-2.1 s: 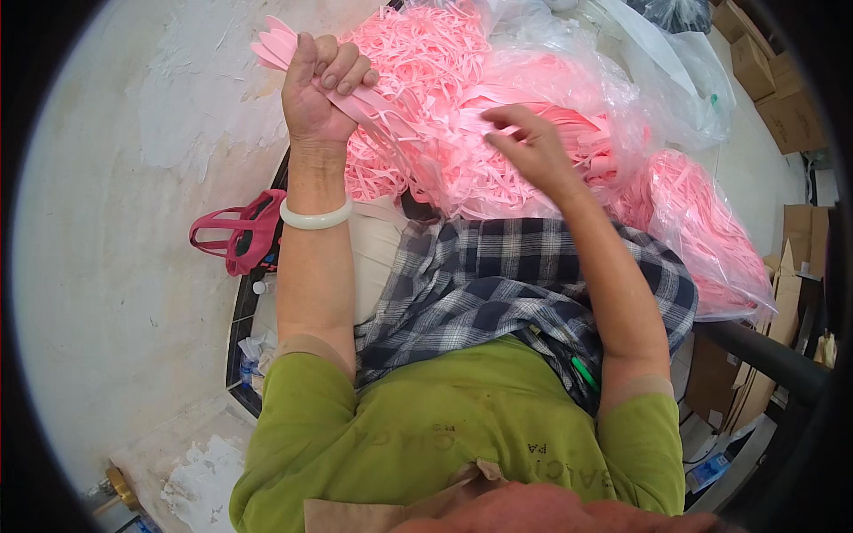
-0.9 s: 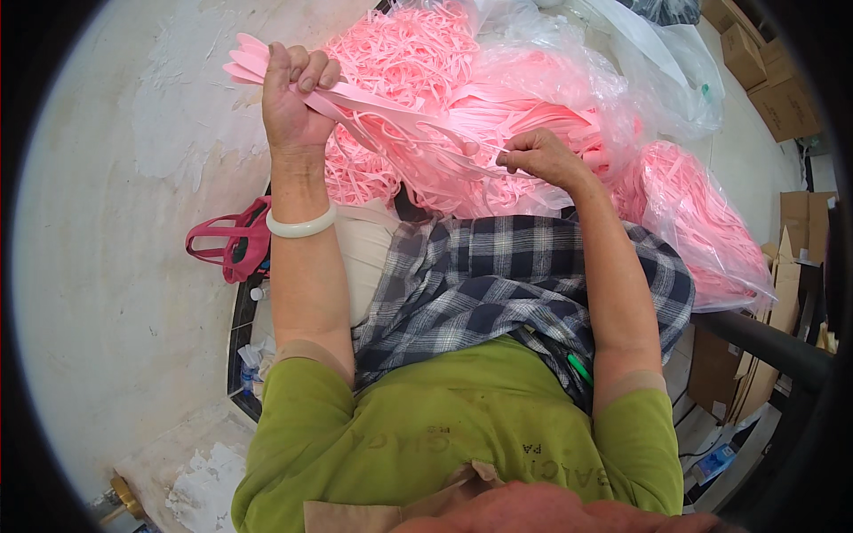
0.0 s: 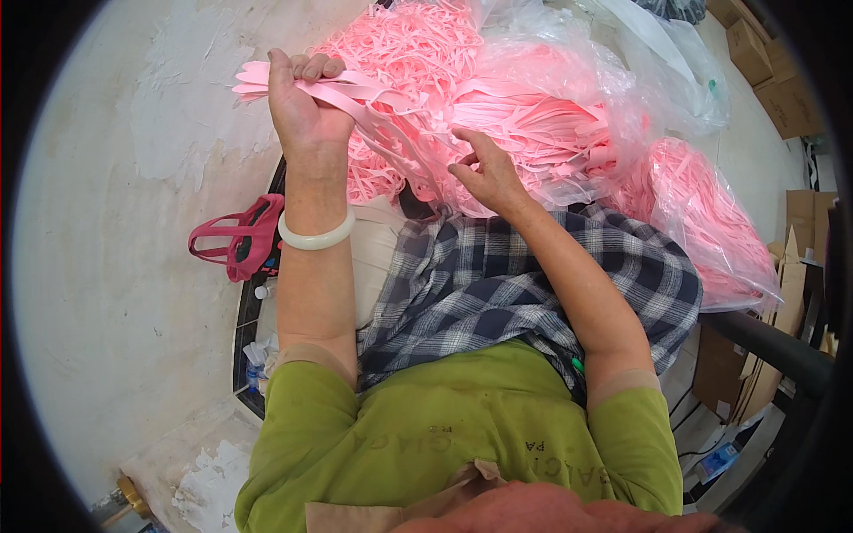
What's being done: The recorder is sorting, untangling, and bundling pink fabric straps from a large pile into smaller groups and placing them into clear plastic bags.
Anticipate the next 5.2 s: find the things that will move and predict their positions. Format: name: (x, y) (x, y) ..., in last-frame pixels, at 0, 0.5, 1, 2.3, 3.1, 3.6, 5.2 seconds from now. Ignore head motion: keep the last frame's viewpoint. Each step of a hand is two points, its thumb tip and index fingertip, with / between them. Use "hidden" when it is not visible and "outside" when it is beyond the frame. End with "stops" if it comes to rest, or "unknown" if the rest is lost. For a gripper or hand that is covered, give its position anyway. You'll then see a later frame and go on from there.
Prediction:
bundle of pink straps: (373, 117) (365, 113) (364, 120) (290, 198) (295, 215) (239, 261) (207, 255)
handful of tangled pink trimmings: hidden hidden hidden (482, 194) (454, 172) (500, 198) (442, 186)
left hand: (268, 55)/(292, 77) (231, 69)/(254, 85) (239, 74)/(265, 89) (71, 181)/(97, 222) (61, 246)/(103, 279) unknown
right hand: (452, 166)/(453, 135) (501, 171)/(506, 169) (446, 170)/(444, 152) (518, 188)/(517, 182) (473, 149)/(473, 148) (545, 181)/(547, 184) (429, 171)/(429, 173)

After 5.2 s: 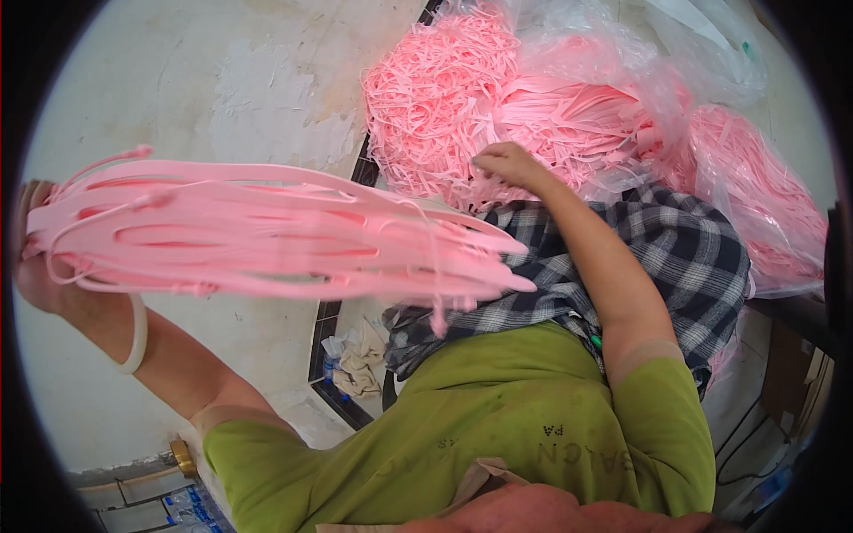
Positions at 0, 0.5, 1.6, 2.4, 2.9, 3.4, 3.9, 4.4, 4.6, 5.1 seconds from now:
bundle of pink straps: (273, 229) (231, 151) (356, 130) (371, 126) (352, 128) (356, 119) (361, 124) (391, 108) (360, 116) (456, 94)
handful of tangled pink trimmings: (490, 180) (515, 175) (519, 169) (663, 36) (610, 26) (365, 3) hidden hidden hidden hidden
left hand: (38, 202)/(41, 220) (60, 149)/(73, 170) (252, 113)/(276, 118) (285, 93)/(306, 105) (288, 90)/(308, 102) (312, 77)/(335, 91) (321, 66)/(345, 83) (199, 41)/(211, 61) (205, 61)/(217, 75) (267, 72)/(279, 87)
right hand: (475, 166)/(479, 169) (528, 172)/(533, 154) (541, 149)/(542, 151) outside outside outside (475, 71)/(480, 74) (481, 158)/(474, 179) (485, 151)/(472, 204) (609, 156)/(607, 149)

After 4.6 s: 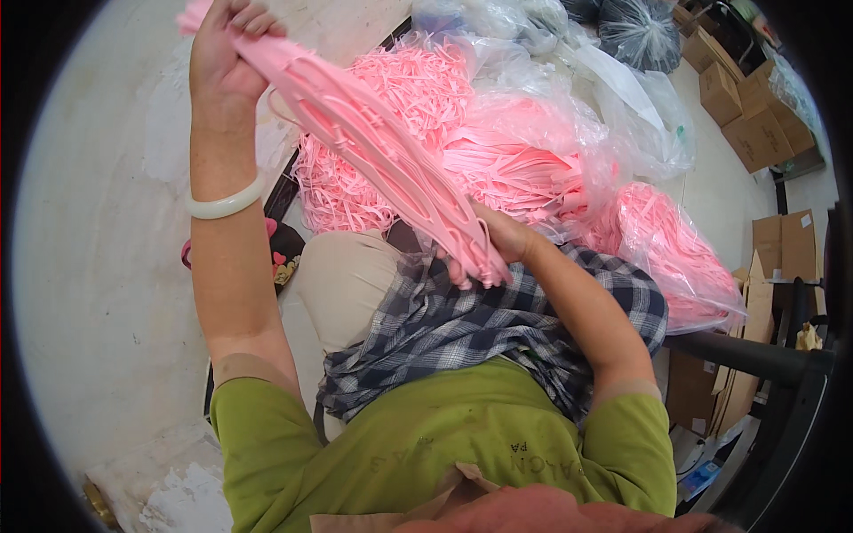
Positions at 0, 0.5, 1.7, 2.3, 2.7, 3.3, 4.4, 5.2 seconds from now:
bundle of pink straps: (367, 133) (464, 143) (636, 259) (667, 227) (681, 268) (680, 279) (695, 276) (689, 271)
left hand: outside/(227, 16) (264, 41)/(271, 65) (640, 185)/(634, 204) (663, 167)/(662, 188) (704, 242)/(699, 254) (681, 260)/(670, 261) (655, 264)/(660, 254) (655, 286)/(658, 284)
right hand: (461, 200)/(434, 248) (573, 226)/(568, 219) (674, 311)/(671, 296) (715, 260)/(713, 252) (719, 292)/(719, 289) (726, 300)/(728, 299) (679, 262)/(682, 259) (668, 256)/(670, 249)

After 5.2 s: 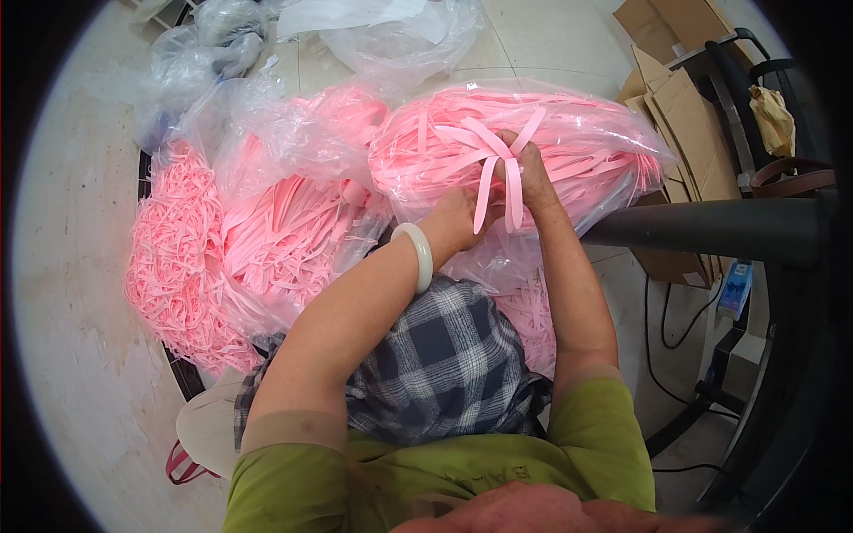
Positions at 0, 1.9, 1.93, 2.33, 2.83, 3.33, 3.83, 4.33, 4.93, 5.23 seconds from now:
clear plastic bag of pink straps: (513, 167) (535, 171) (533, 171) (528, 174) (507, 182) (514, 173) (515, 175) (515, 182) (505, 171) (483, 161)
left hand: (499, 209)/(505, 199) (367, 120)/(365, 114) (367, 121)/(365, 114) (366, 138)/(366, 131) (350, 155)/(351, 142) (376, 137)/(377, 129) (377, 116)/(384, 107) (379, 114)/(384, 106) (361, 111)/(370, 93) (247, 187)/(252, 179)
right hand: (488, 161)/(485, 150) (429, 159)/(424, 145) (430, 159)/(423, 145) (424, 166)/(400, 170) (569, 137)/(572, 131) (639, 115)/(645, 112) (644, 119)/(645, 108) (632, 153)/(629, 133) (608, 150)/(613, 145) (549, 216)/(542, 193)

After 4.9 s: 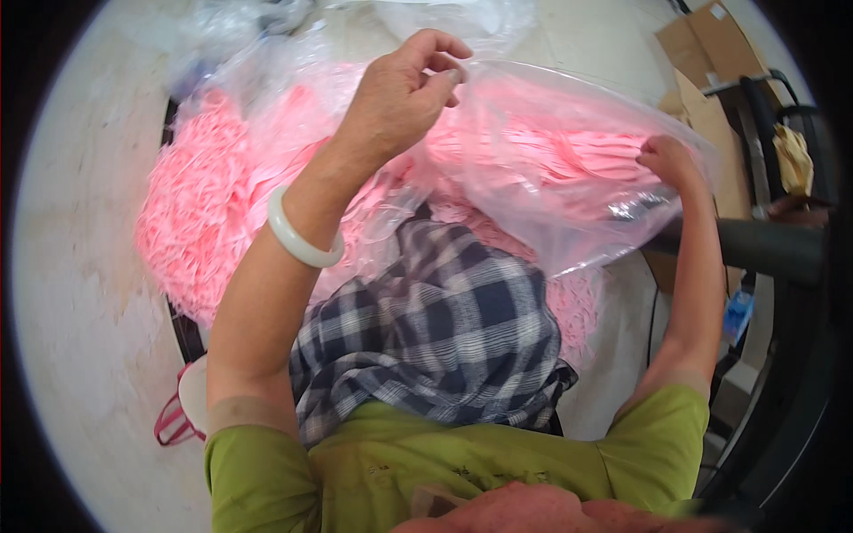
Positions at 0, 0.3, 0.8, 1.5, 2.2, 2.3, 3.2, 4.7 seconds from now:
small clump of pink trimmings: hidden (315, 247) (315, 247) (338, 248) (325, 256) (309, 249) (154, 237) hidden
left hand: (451, 77)/(459, 63) (302, 135)/(306, 129) (287, 228)/(283, 215) (300, 241)/(290, 228) (324, 244)/(330, 250) (303, 232)/(317, 238) (158, 239)/(146, 246) (145, 299)/(151, 306)
right hand: (643, 159)/(647, 156) (609, 202)/(604, 181) (306, 252)/(289, 228) (341, 272)/(341, 260) (322, 265)/(324, 263) (295, 249)/(296, 247) (364, 191)/(369, 188) (308, 205)/(311, 204)

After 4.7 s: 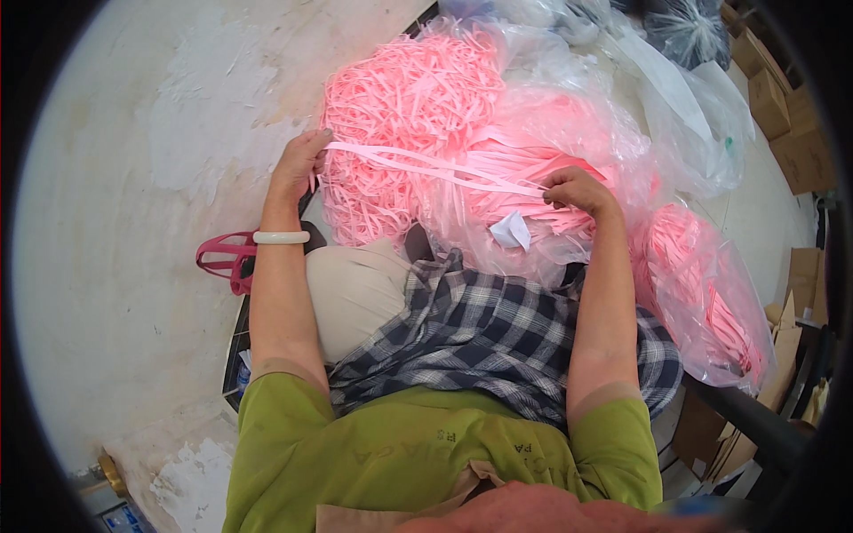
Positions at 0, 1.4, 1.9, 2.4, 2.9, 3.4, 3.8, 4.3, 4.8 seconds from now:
clear plastic bag of pink straps: (702, 293) (702, 293) (702, 301) (717, 306) (719, 309) (730, 314) (705, 294) stops
single pink strap: (433, 167) (728, 321) (704, 301) hidden hidden hidden hidden hidden hidden
left hand: (329, 131)/(327, 142) (706, 304)/(714, 301) (686, 222)/(710, 198) (741, 233)/(729, 219) (744, 242)/(730, 233) (751, 242)/(743, 244) (701, 181)/(694, 179) (509, 217)/(502, 207) (508, 247)/(506, 226)
right hand: (544, 195)/(542, 195) (743, 343)/(741, 342) (752, 353)/(753, 351) (703, 276)/(709, 263) (678, 251)/(674, 241) (673, 231)/(676, 224) (710, 297)/(711, 289) (618, 278)/(621, 267) (551, 200)/(551, 188)

